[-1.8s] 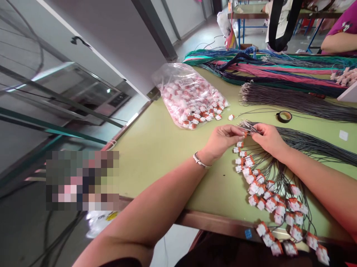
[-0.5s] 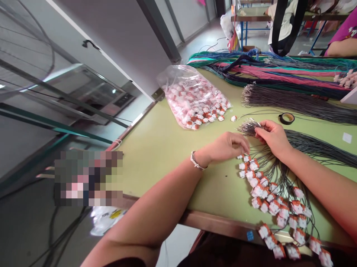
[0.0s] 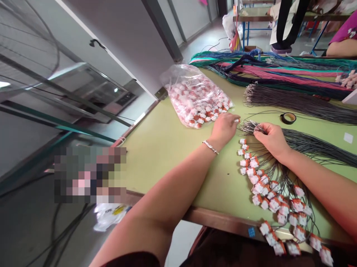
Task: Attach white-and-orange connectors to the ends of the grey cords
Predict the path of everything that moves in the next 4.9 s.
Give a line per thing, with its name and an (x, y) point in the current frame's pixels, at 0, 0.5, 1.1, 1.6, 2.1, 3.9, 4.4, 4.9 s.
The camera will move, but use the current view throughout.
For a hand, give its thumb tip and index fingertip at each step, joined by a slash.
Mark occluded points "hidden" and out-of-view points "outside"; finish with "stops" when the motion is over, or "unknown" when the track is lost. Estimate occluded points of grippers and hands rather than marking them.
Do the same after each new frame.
white-and-orange connector: (237, 120) (246, 134) (244, 131) (246, 135) (246, 135) (243, 143) stops
handful of white-and-orange connectors: hidden hidden hidden hidden hidden (212, 108) (222, 114) (224, 119)
left hand: (237, 122)/(240, 119) (250, 135)/(249, 134) (246, 132)/(248, 131) (245, 133)/(245, 131) (249, 132)/(244, 133) (215, 99)/(215, 98) (223, 110)/(221, 105) (229, 133)/(233, 134)

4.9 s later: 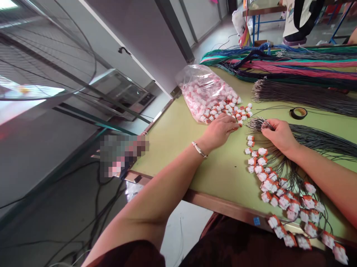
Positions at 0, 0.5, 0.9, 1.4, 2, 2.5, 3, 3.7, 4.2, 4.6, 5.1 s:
white-and-orange connector: (239, 124) (243, 125) (251, 125) (251, 128) (253, 130) (254, 131) (256, 134) (251, 146) stops
white-and-orange connector: hidden hidden hidden hidden hidden hidden hidden (229, 120) (232, 117) (251, 133) (247, 130)
left hand: (237, 127)/(241, 128) (246, 123)/(248, 119) (251, 128)/(253, 121) (252, 131)/(253, 124) (256, 132)/(254, 128) (257, 132)/(255, 129) (259, 134)/(257, 133) (235, 124)/(236, 124) (232, 123)/(237, 118) (255, 135)/(252, 134) (247, 126)/(248, 127)

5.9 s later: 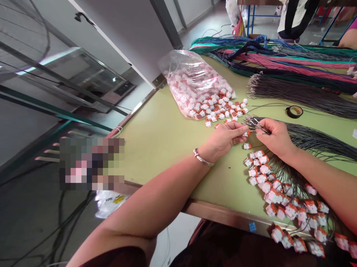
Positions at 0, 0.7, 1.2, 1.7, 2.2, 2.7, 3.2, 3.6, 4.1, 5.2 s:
white-and-orange connector: (246, 133) (250, 134) (251, 135) (256, 151) (256, 151) (256, 151) hidden hidden hidden hidden
white-and-orange connector: hidden hidden hidden (218, 127) (233, 126) (246, 131) (244, 130) (246, 134) (250, 135) (258, 155)
left hand: (248, 128)/(244, 131) (253, 129)/(248, 132) (255, 131)/(250, 134) (255, 140)/(247, 141) (236, 130)/(238, 127) (249, 134)/(251, 133) (244, 128)/(242, 128) (248, 132)/(245, 130) (252, 128)/(247, 133) (261, 156)/(261, 159)
right hand: (258, 132)/(260, 134) (256, 134)/(257, 134) (255, 136)/(256, 135) (256, 128)/(256, 124) (255, 131)/(259, 133) (254, 132)/(255, 133) (256, 133)/(256, 134) (258, 135)/(257, 136) (256, 137)/(253, 134) (257, 123)/(259, 127)

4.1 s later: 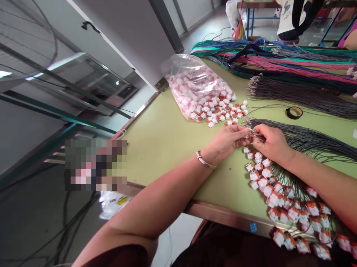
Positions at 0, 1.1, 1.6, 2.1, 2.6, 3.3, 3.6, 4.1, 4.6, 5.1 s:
white-and-orange connector: (250, 136) (257, 157) (250, 150) (250, 150) (250, 150) (250, 150) (250, 150) (250, 150) hidden hidden
white-and-orange connector: hidden (228, 123) (229, 123) (246, 133) (246, 133) (246, 133) (246, 132) (248, 134) stops
left hand: (252, 129)/(247, 134) (261, 157)/(261, 160) (228, 126)/(236, 119) (247, 128)/(245, 131) (246, 132)/(248, 128) (245, 130)/(247, 129) (248, 124)/(245, 134) (251, 130)/(249, 138) (254, 135)/(250, 134) (254, 132)/(251, 133)
right hand: (256, 138)/(253, 136) (257, 124)/(258, 128) (256, 132)/(257, 134) (257, 132)/(258, 134) (258, 134)/(258, 134) stops

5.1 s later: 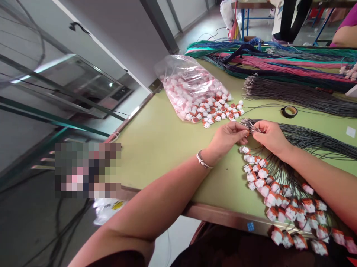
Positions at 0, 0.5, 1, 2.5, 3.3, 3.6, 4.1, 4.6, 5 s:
white-and-orange connector: (246, 134) (248, 138) (246, 145) (246, 145) hidden hidden hidden hidden hidden
white-and-orange connector: hidden (233, 122) (233, 120) (241, 133) (245, 136) (245, 133) (244, 133) (248, 136) (243, 148)
left hand: (250, 132)/(247, 132) (251, 138)/(249, 139) (233, 121)/(235, 120) (243, 129)/(246, 131) (249, 134)/(248, 134) (248, 131)/(246, 132) (247, 131)/(245, 131) (251, 136)/(250, 137) (220, 120)/(212, 128)
right hand: (253, 135)/(254, 135) (252, 133)/(253, 135) (251, 128)/(254, 131) (254, 135)/(253, 136) (252, 138)/(251, 138) (254, 136)/(254, 135) (254, 136)/(253, 136) (251, 134)/(255, 135) (254, 128)/(252, 127)

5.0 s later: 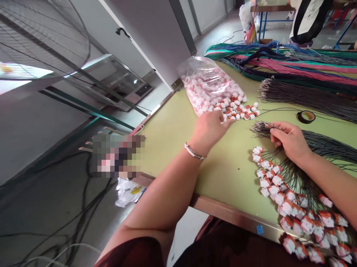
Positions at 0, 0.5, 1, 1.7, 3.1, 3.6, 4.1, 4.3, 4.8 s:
white-and-orange connector: (224, 119) (229, 116) (256, 133) (257, 136) (261, 139) (259, 151) stops
white-and-orange connector: hidden hidden hidden hidden hidden hidden (233, 120) (250, 129) (256, 133)
left hand: (236, 121)/(227, 128) (233, 121)/(231, 117) (260, 139)/(260, 129) (259, 135)/(258, 133) (267, 132)/(261, 137) (248, 126)/(247, 130) (233, 122)/(237, 122) (252, 128)/(252, 122) (258, 134)/(259, 129)
right hand: (269, 131)/(267, 130) (267, 133)/(269, 136) (268, 135)/(269, 137) (269, 139)/(267, 138) (265, 143)/(266, 143) (269, 131)/(263, 131) (268, 135)/(268, 136) (268, 135)/(266, 136) (269, 137)/(266, 138)

